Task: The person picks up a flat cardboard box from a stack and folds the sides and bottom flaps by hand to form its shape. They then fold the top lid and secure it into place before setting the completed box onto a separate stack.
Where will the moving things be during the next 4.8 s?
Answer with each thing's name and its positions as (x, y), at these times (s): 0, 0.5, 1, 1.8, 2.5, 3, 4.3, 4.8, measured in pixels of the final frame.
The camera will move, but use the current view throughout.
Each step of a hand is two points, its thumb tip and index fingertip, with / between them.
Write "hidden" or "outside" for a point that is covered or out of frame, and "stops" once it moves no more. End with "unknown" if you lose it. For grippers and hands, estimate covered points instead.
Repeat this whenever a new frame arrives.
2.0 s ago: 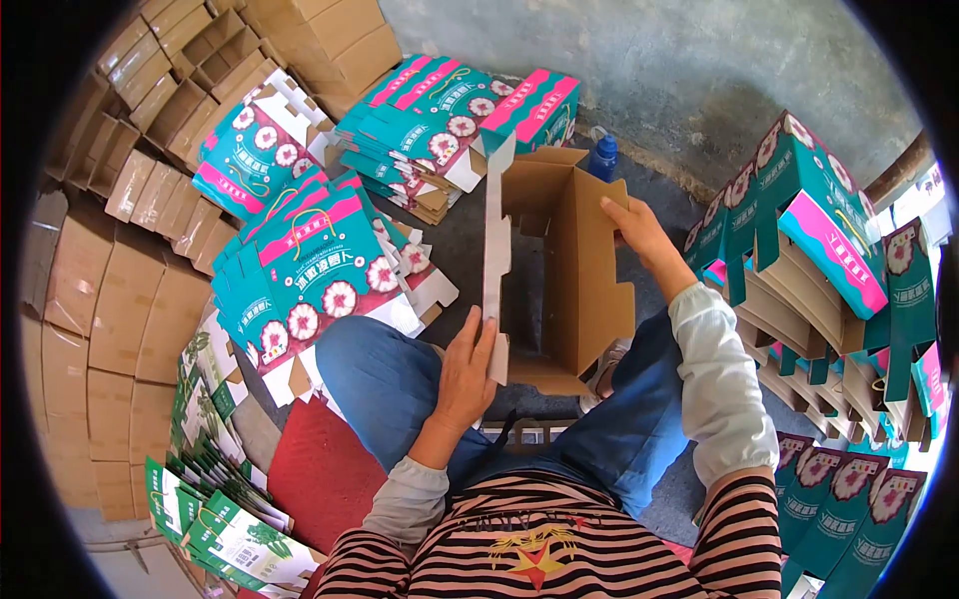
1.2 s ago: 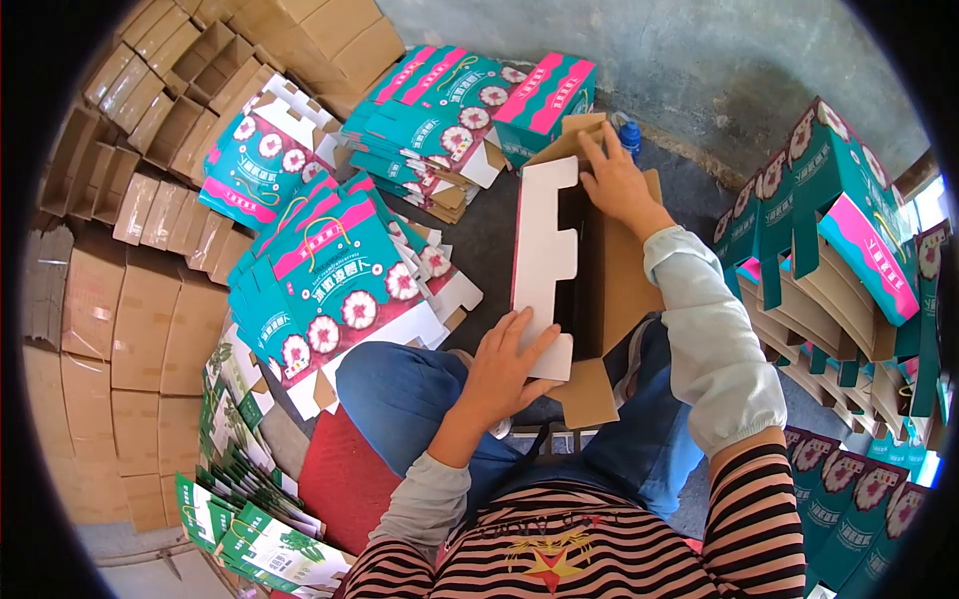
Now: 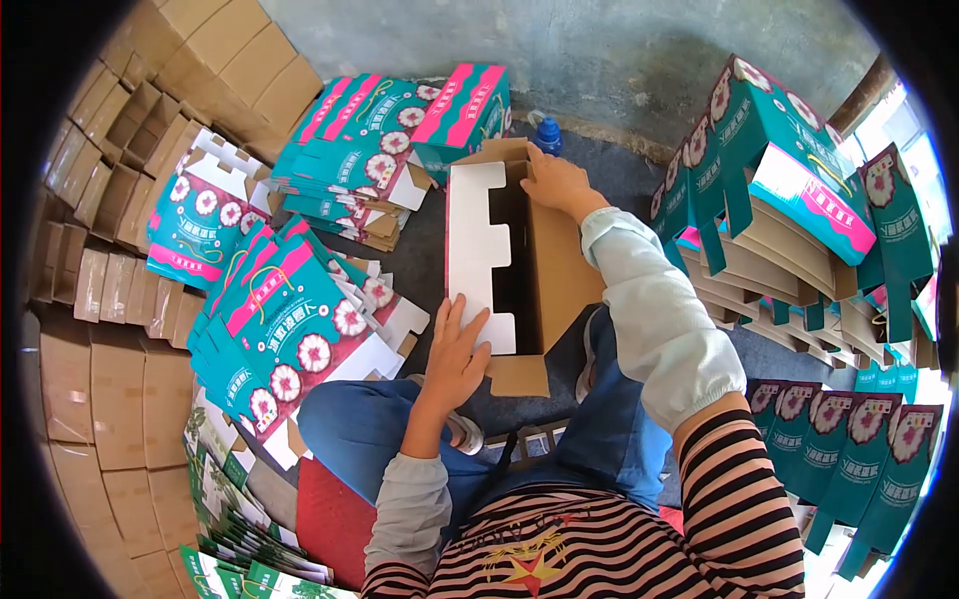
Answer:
teal and pink cardboard gift box: (517, 262) (519, 263) (519, 265) (491, 291) (498, 286) (498, 288) (485, 285) (495, 307)
left hand: (484, 346)/(485, 315) (479, 332)/(483, 323) (547, 349)/(530, 319) (471, 335)/(450, 312) (510, 351)/(484, 325) (384, 337)/(412, 338) (397, 346)/(410, 339) (421, 346)/(413, 335)
right hand: (524, 183)/(534, 145) (539, 175)/(537, 172) (560, 190)/(561, 187) (552, 254)/(542, 223) (559, 297)/(538, 269) (555, 188)/(558, 198) (567, 232)/(555, 223) (561, 221)/(561, 238)

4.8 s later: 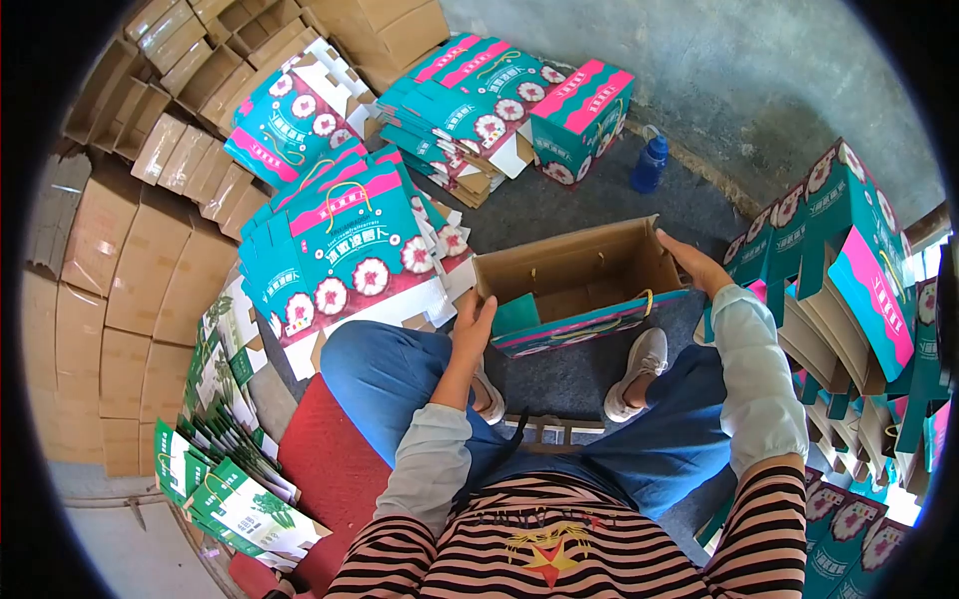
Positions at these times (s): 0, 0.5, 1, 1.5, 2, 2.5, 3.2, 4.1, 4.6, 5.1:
left hand: (492, 300)/(485, 288) (481, 285)/(467, 272) (529, 309)/(509, 299) (517, 304)/(501, 304) (513, 305)/(502, 303) (513, 304)/(501, 303) (489, 304)/(492, 315) (489, 309)/(488, 305) (518, 324)/(505, 310) (516, 332)/(490, 305)
right hand: (658, 231)/(649, 248) (631, 274)/(637, 242) (634, 273)/(638, 246) (667, 274)/(657, 268) (636, 286)/(644, 280) (629, 246)/(628, 238) (628, 274)/(631, 250) (628, 292)/(628, 251) (627, 290)/(623, 251) (635, 269)/(652, 282)

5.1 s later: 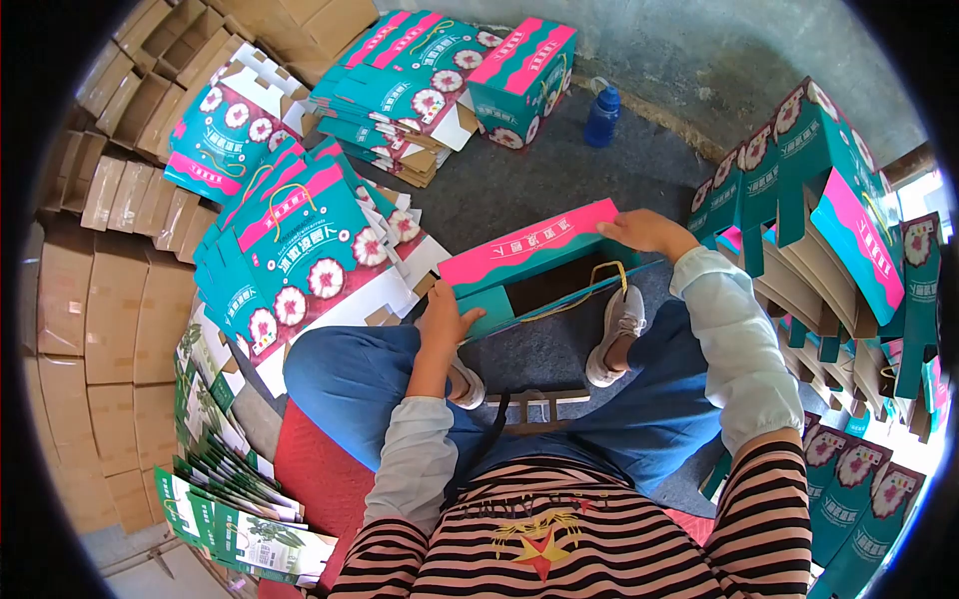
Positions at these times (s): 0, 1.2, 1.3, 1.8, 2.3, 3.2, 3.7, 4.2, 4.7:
teal and pink cardboard gift box: (539, 270) (536, 258) (535, 233) (821, 145) (878, 202) (884, 184) stops
stack of assembled teal gift boxes: (785, 240) (785, 240) (785, 240) (785, 240) (785, 240) (785, 240) (785, 240) (785, 240) (772, 191)
left hand: (480, 313)/(448, 290) (478, 300)/(465, 302) (478, 293)/(465, 285) (729, 174)/(710, 119) (855, 211)/(853, 149) (786, 251)/(794, 204) (688, 329)/(702, 269) (654, 319)/(670, 263) (667, 318)/(679, 266)
right hand: (597, 231)/(618, 242) (601, 234)/(619, 215) (611, 208)/(633, 180) (894, 280)/(908, 274) (915, 309)/(916, 303) (872, 347)/(874, 346) (766, 335)/(758, 331) (732, 322)/(720, 322) (664, 223)/(667, 218)

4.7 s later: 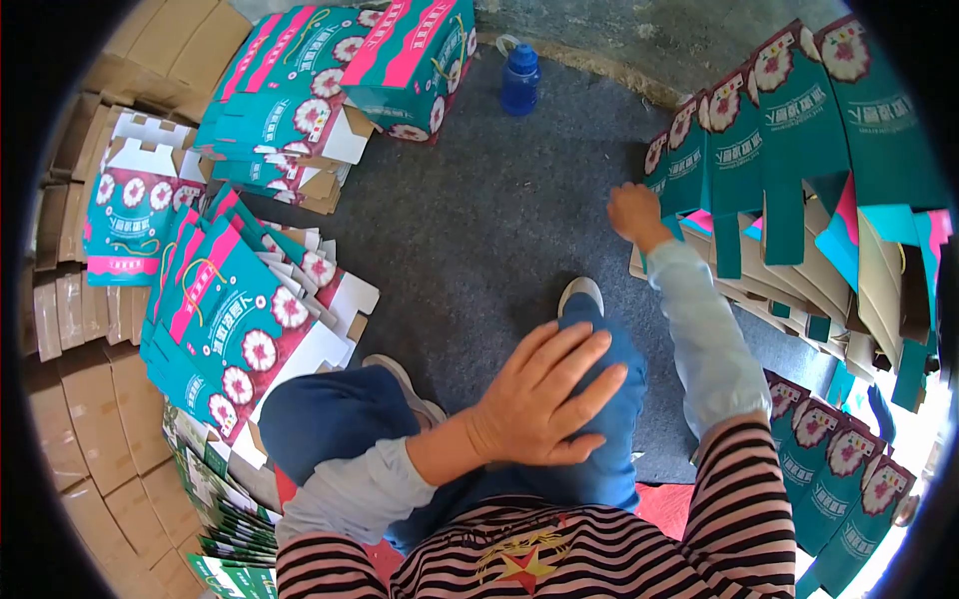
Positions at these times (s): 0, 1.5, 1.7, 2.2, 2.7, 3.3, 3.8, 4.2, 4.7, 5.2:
teal and pink cardboard gift box: (232, 332) (232, 332) (232, 332) (232, 332) (232, 332) (232, 332) (239, 341) (232, 343) (194, 331) (247, 322)
stack of assembled teal gift boxes: (764, 202) (786, 204) (798, 216) (818, 252) (834, 270) stops
left hand: (604, 440)/(622, 369) (652, 399)/(661, 335) (660, 383)/(672, 324) (687, 375)/(704, 328) (658, 413)/(672, 346) (278, 428)/(276, 423) (293, 401)/(295, 398) (271, 395)/(276, 392) (172, 397)/(175, 382) (162, 459)/(158, 416)
right hand: (612, 208)/(616, 200) (695, 209)/(699, 203) (711, 221)/(715, 214) (746, 261)/(748, 247) (699, 248)/(702, 233) (560, 260)/(542, 242) (518, 352)/(502, 304) (526, 343)/(515, 301) (561, 348)/(552, 306) (491, 560)/(480, 543)

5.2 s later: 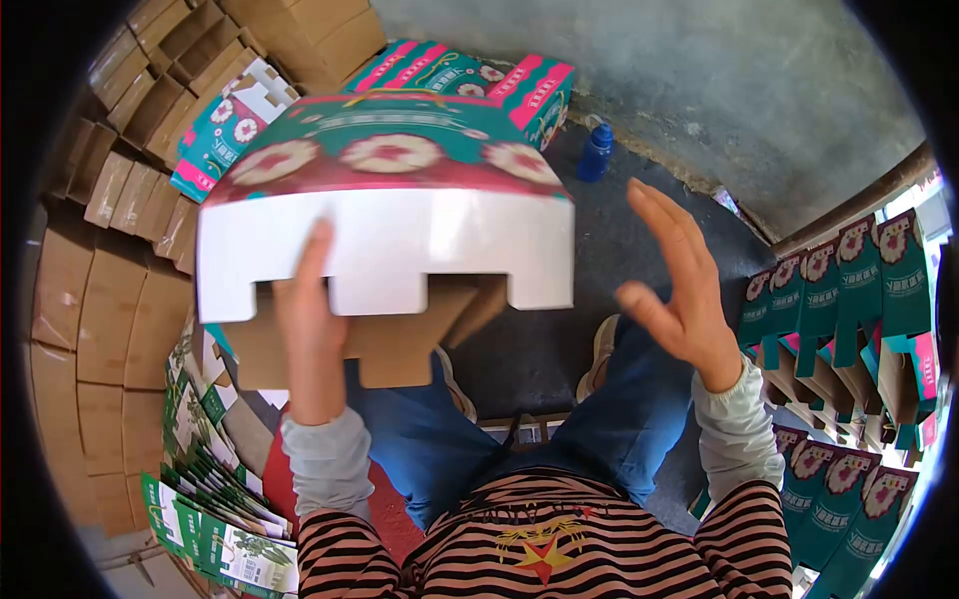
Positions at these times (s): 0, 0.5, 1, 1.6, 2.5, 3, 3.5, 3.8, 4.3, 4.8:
teal and pink cardboard gift box: (387, 225) (466, 299) (548, 253) (573, 273) (531, 253) (539, 246) (549, 244) (550, 247) (550, 259) (543, 257)
left hand: (319, 228)/(323, 211) (498, 268)/(493, 244) (591, 352)/(575, 290) (513, 358)/(527, 329) (411, 237)/(433, 245) (436, 226)/(428, 228) (439, 224)/(412, 220) (440, 237)/(434, 248) (445, 267)/(455, 229) (479, 269)/(460, 241)
right hand: (617, 292)/(638, 198) (551, 375)/(575, 279) (587, 304)/(579, 301) (577, 327)/(566, 310) (605, 271)/(618, 266) (605, 259)/(618, 260) (598, 257)/(610, 256) (605, 257)/(619, 257) (601, 247)/(605, 228) (609, 240)/(615, 210)

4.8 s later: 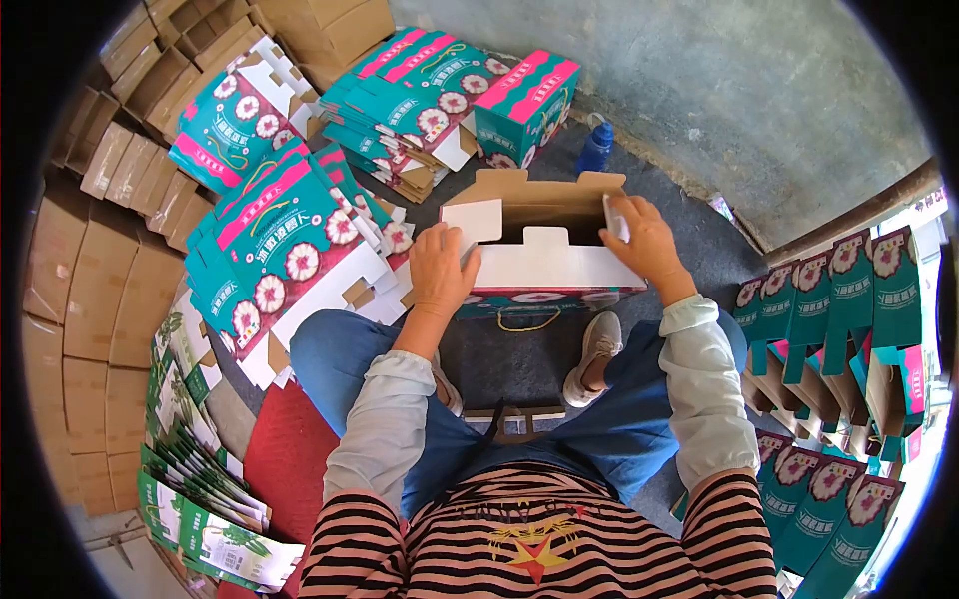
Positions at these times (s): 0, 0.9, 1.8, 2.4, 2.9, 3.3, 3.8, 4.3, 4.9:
teal and pink cardboard gift box: (539, 247) (539, 256) (546, 262) (541, 264) (542, 286) (534, 244) (541, 271) (527, 289) (531, 287)
left hand: (476, 254)/(458, 225) (495, 272)/(472, 237) (498, 257)/(483, 210) (494, 228)/(467, 207) (421, 228)/(440, 278) (442, 245)/(445, 235) (411, 239)/(438, 241) (450, 280)/(426, 270) (485, 296)/(446, 284)
right hand: (607, 233)/(614, 204) (605, 237)/(618, 200) (592, 258)/(602, 211) (596, 225)/(608, 208) (642, 223)/(621, 257) (628, 238)/(619, 235) (652, 220)/(622, 227) (598, 263)/(605, 268) (602, 290)/(603, 286)

